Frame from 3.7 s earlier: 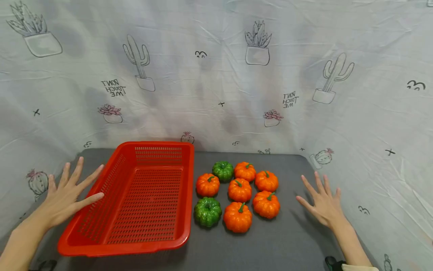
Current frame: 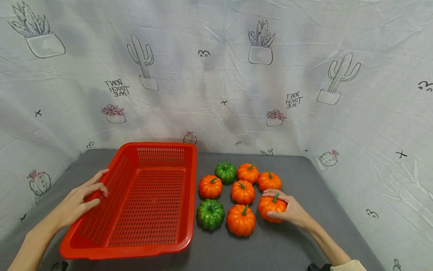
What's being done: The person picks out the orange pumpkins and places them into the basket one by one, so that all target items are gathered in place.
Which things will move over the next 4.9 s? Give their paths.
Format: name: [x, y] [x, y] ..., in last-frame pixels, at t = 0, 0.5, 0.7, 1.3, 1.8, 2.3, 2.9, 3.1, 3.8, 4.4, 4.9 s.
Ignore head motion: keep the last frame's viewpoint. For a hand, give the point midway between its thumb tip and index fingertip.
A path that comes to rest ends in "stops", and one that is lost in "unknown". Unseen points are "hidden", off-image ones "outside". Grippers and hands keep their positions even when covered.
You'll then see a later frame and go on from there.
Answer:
small orange pumpkin: [273, 209] [273, 201] [270, 195] [258, 183] [241, 172] [226, 162] [207, 153] [199, 150] [175, 145] [152, 146] [144, 150]
right hand: [264, 206] [263, 198] [260, 193] [248, 181] [231, 169] [215, 158] [195, 149] [187, 146] [163, 141] [140, 143] [131, 146]

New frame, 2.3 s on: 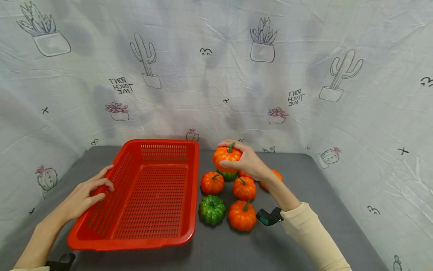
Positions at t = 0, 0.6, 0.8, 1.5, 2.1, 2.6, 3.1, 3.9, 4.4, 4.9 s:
small orange pumpkin: [227, 159] [209, 150] [201, 147] [178, 141] [155, 143] [148, 147] [147, 148] [146, 154] [145, 159] [146, 163]
right hand: [217, 155] [198, 146] [189, 143] [166, 138] [143, 140] [135, 143] [135, 145] [134, 151] [133, 157] [133, 162]

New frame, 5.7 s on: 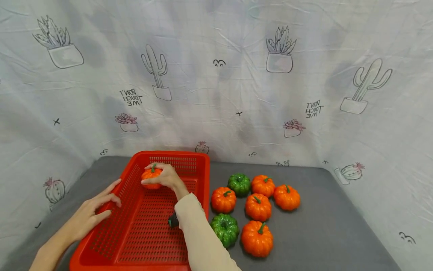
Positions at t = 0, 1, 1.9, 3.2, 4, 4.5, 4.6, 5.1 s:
right hand: [140, 179] [138, 182] [146, 178] [150, 176] [151, 177] [150, 177] [150, 176] [153, 162]

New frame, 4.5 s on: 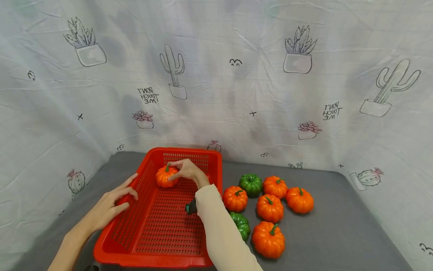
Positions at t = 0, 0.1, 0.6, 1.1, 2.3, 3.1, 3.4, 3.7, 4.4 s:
right hand: [164, 173] [164, 172] [168, 159] [181, 137] [242, 177] [268, 217] [282, 225] [290, 219] [279, 210]

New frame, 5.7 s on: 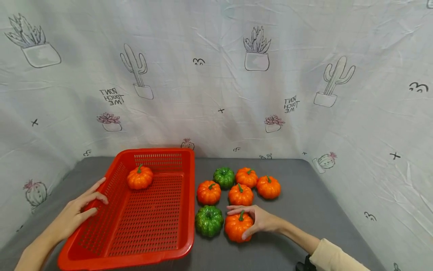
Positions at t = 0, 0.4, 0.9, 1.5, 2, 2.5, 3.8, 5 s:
small orange pumpkin: [239, 227] [242, 226] [247, 222] [249, 203] [241, 189] [220, 179] [170, 160] [131, 161]
left hand: [99, 208] [99, 207] [98, 207] [99, 195] [99, 197] [99, 196] stops
right hand: [233, 227] [233, 227] [240, 225] [240, 200] [230, 184] [209, 176] [159, 156] [119, 158]

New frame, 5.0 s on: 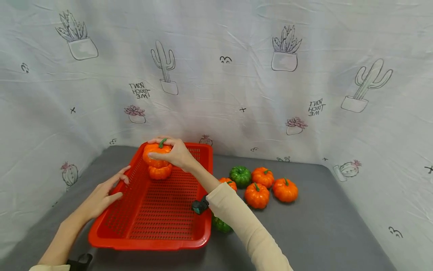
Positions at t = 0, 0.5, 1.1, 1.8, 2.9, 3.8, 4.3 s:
small orange pumpkin: [158, 154] [158, 159] [153, 165] [148, 176] [148, 185] [151, 192] [152, 192]
right hand: [146, 150] [146, 154] [140, 161] [135, 172] [135, 181] [138, 189] [139, 190]

